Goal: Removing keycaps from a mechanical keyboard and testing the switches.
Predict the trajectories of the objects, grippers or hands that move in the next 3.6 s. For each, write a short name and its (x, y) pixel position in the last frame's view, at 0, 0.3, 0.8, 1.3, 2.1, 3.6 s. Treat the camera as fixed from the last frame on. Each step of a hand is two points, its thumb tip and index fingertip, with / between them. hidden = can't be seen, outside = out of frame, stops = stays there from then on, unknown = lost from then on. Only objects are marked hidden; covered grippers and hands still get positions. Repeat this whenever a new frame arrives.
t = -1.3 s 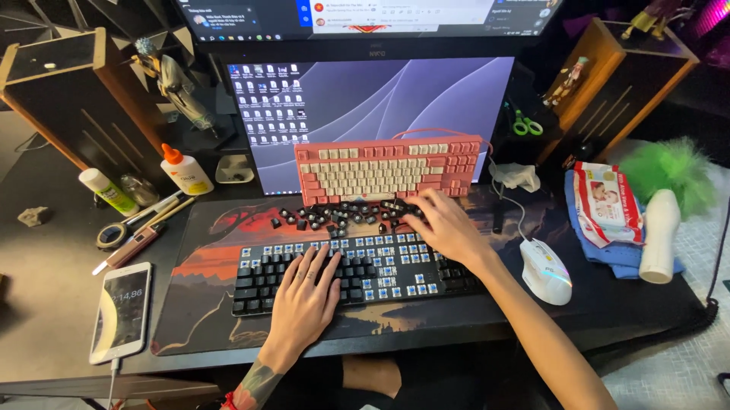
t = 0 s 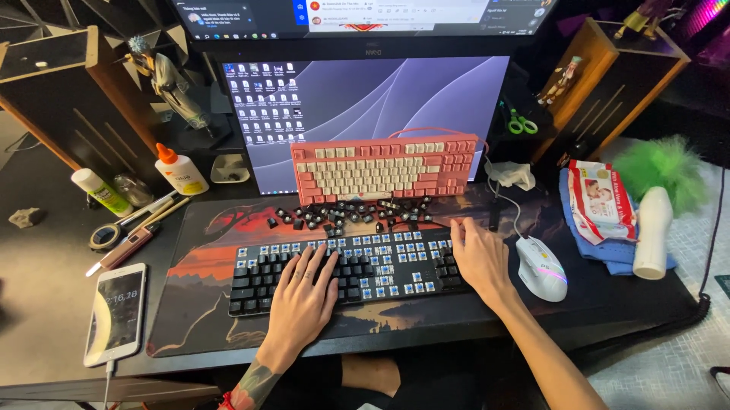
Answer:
black keycap: hidden hidden hidden (449, 201) (445, 245) hidden
left hand: (337, 282)/(336, 253) (336, 282)/(336, 254) (335, 282)/(334, 253) (336, 281)/(335, 253) (336, 282)/(335, 253) (336, 261)/(332, 250)
right hand: (454, 226)/(461, 236) (458, 227)/(468, 234) (455, 225)/(469, 237) (432, 194)/(438, 202) (434, 246)/(441, 246) (391, 217)/(388, 195)

